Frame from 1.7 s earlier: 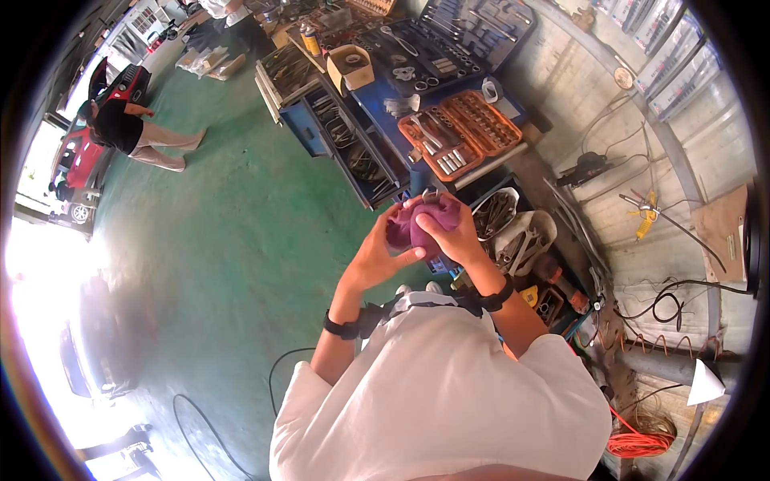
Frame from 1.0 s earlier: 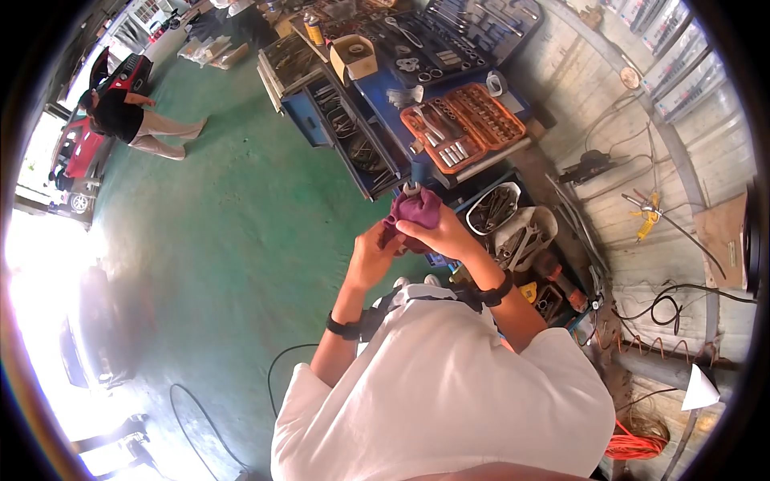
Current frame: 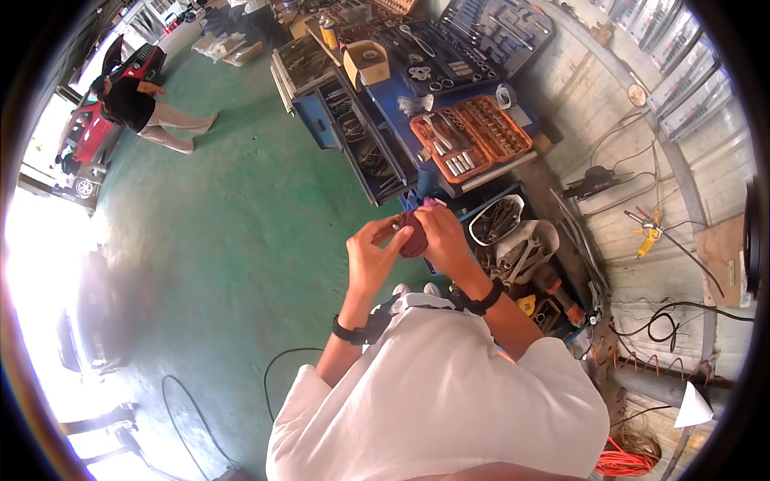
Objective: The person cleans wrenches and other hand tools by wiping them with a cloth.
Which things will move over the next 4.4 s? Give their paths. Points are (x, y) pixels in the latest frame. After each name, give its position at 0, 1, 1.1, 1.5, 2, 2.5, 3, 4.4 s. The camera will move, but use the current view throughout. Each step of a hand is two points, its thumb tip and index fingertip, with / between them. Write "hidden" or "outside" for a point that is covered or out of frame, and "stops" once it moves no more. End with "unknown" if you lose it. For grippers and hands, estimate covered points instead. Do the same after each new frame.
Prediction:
purple cloth: (414, 233) (420, 229) (418, 227) (419, 229) (457, 247) (475, 272) (468, 283) (462, 299)
silver open-end wrench: (407, 225) (401, 228) (398, 227) (400, 231) (429, 246) (456, 263) (450, 267) hidden
left hand: (407, 231)/(396, 217) (408, 236)/(400, 223) (404, 234)/(396, 220) (400, 237)/(392, 225) (423, 252)/(421, 241) (446, 264)/(450, 259) (436, 262)/(446, 258) (456, 285)/(463, 285)
right hand: (415, 236)/(416, 216) (422, 239)/(416, 221) (422, 234)/(416, 218) (424, 234)/(415, 219) (461, 249)/(456, 232) (482, 272)/(481, 257) (478, 289)/(477, 268) (466, 307)/(469, 292)

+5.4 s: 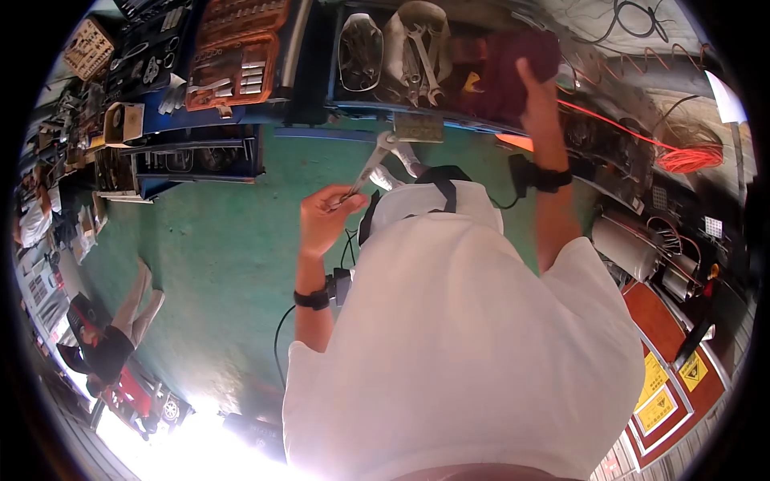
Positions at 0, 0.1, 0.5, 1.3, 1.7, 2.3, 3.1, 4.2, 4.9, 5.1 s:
purple cloth: (515, 72) (514, 72) (421, 121) (429, 113) (407, 135) (359, 149) (284, 201) (303, 96) (339, 188) (337, 196)
silver open-end wrench: (363, 174) (359, 173) (372, 164) (366, 157) (349, 165) (297, 160) (239, 229) (295, 168) (317, 206) (322, 216)
left hand: (358, 197)/(358, 188) (350, 198)/(350, 189) (360, 191)/(359, 181) (306, 191)/(320, 175) (317, 184)/(307, 163) (313, 152)/(324, 158) (245, 230)/(255, 226) (292, 183)/(305, 186) (315, 200)/(305, 187) (314, 208)/(306, 191)
right hand: (511, 63)/(508, 51) (519, 62)/(514, 45) (428, 132)/(411, 97) (452, 99)/(417, 85) (395, 151)/(384, 104) (349, 162)/(334, 126) (292, 211)/(265, 193) (286, 102)/(282, 66) (354, 224)/(328, 189) (353, 229)/(333, 198)

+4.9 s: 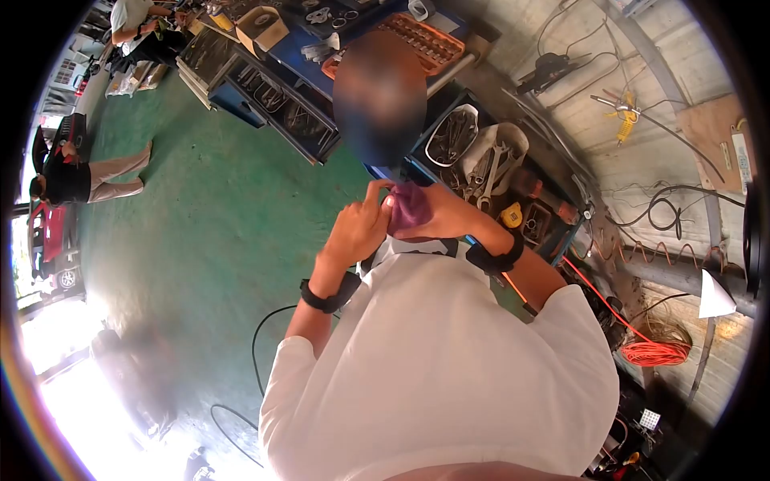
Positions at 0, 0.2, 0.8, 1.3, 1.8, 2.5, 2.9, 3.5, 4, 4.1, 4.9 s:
purple cloth: (409, 207) (404, 210) (422, 233) (429, 196) (395, 235) (463, 212) (435, 215) (437, 234) (487, 221) (482, 215) (492, 191)
silver open-end wrench: (392, 204) (389, 214) (382, 243) (386, 216) (394, 199) (440, 183) (418, 188) (421, 195) (451, 230) (450, 228) hidden
left hand: (391, 200)/(387, 188) (387, 205)/(386, 191) (373, 223)/(375, 222) (367, 197)/(370, 203) (394, 201)/(377, 196) (450, 194)/(456, 188) (424, 191)/(432, 202) (430, 182)/(441, 193) (453, 197)/(460, 236) (453, 189)/(464, 228) (449, 173)/(439, 215)
right hand: (402, 237)/(398, 203) (400, 239)/(398, 210) (418, 256)/(414, 215) (414, 213)/(423, 172) (386, 255)/(385, 230) (437, 227)/(450, 190) (427, 232)/(435, 207) (429, 251)/(444, 246) (474, 232)/(482, 201) (460, 224)/(478, 197) (470, 194)/(500, 164)

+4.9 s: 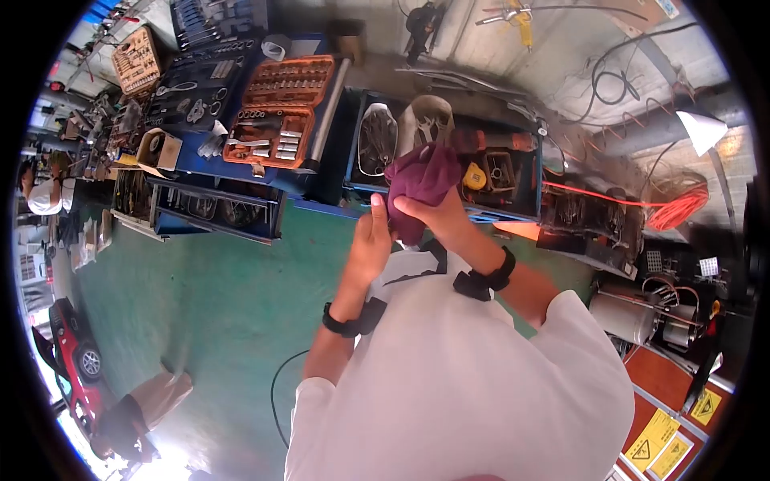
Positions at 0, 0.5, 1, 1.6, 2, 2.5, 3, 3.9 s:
purple cloth: (422, 186) (412, 178) (406, 166) (436, 129) (445, 124) (426, 156) (370, 188) (298, 236)
silver open-end wrench: hidden hidden (374, 209) (390, 178) (381, 182) (383, 199) (325, 224) (256, 253)
left hand: (373, 194)/(390, 236) (358, 192)/(378, 236) (341, 179)/(371, 229) (349, 176)/(362, 230) (339, 185)/(359, 236) (364, 210)/(362, 199) (307, 236)/(306, 221) (235, 232)/(234, 263)
right hand: (401, 205)/(415, 155) (390, 199)/(399, 152) (383, 188)/(389, 145) (422, 133)/(423, 110) (442, 129)/(437, 109) (415, 185)/(416, 132) (360, 212)/(355, 172) (296, 256)/(282, 228)

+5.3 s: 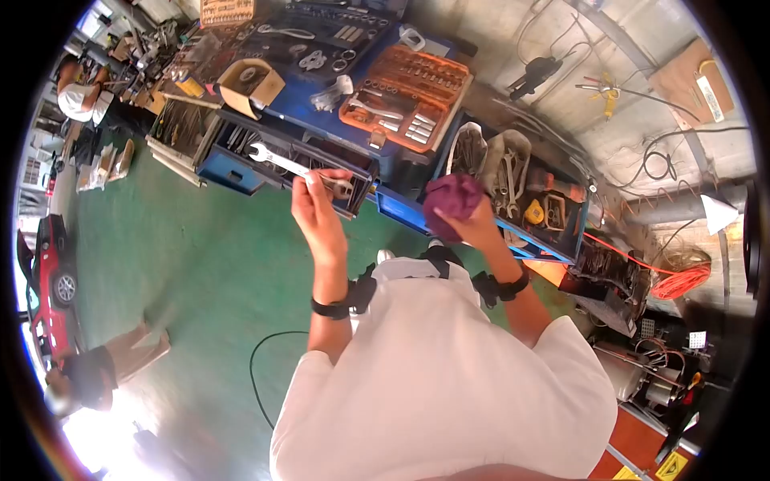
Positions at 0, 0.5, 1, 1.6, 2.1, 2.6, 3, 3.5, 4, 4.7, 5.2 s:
purple cloth: (452, 204) (439, 179) (426, 181) (428, 191) (436, 204) (425, 217) (499, 185) (458, 195) (457, 192) (439, 203) (423, 241)
silver open-end wrench: (300, 170) (393, 192) (401, 225) (400, 220) (410, 233) (409, 240) (378, 215) (413, 233) (394, 222) (392, 224) (384, 251)
left hand: (314, 172)/(334, 176) (393, 208)/(403, 212) (412, 228)/(402, 214) (400, 227)/(385, 227) (402, 246)/(393, 243) (415, 243)/(402, 243) (383, 234)/(366, 246) (405, 220)/(393, 252) (366, 213)/(376, 254) (398, 223)/(400, 230) (384, 254)/(371, 257)
right hand: (439, 213)/(443, 187) (433, 189)/(429, 160) (400, 200)/(415, 151) (423, 192)/(430, 168) (438, 213)/(438, 180) (431, 225)/(427, 195) (494, 182)/(497, 166) (433, 202)/(447, 166) (462, 188)/(452, 167) (421, 211)/(434, 172) (430, 252)/(409, 228)

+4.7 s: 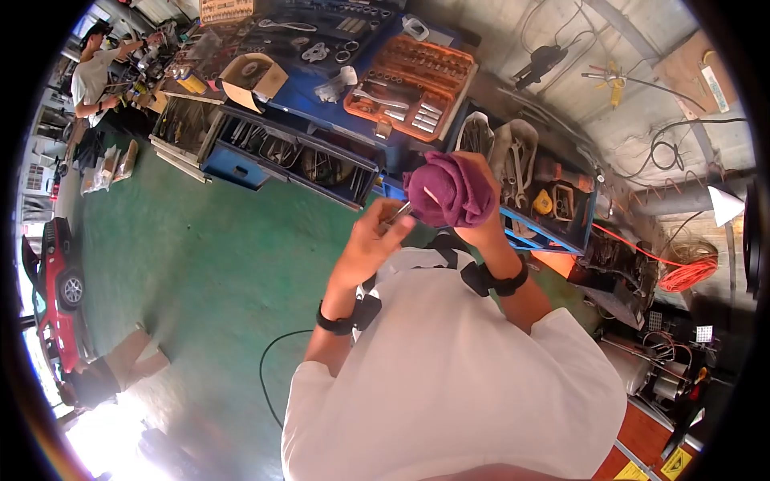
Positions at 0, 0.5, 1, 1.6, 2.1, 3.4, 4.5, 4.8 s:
purple cloth: (449, 190) (433, 230) (440, 197) (434, 235) (431, 220) stops
silver open-end wrench: (401, 213) (393, 241) (398, 225) (388, 241) (391, 227) stops
left hand: (406, 212)/(408, 219) (393, 245)/(379, 247) (404, 228)/(397, 234) (386, 240)/(370, 245) (397, 228)/(386, 233) (398, 228)/(386, 235) (397, 225)/(390, 223) (393, 230)/(382, 233)
right hand: (430, 199)/(442, 158) (440, 241)/(418, 217) (415, 202)/(428, 168) (430, 254)/(414, 228) (416, 230)/(423, 192) (421, 213)/(428, 184) (414, 220)/(428, 185) (416, 229)/(422, 186)

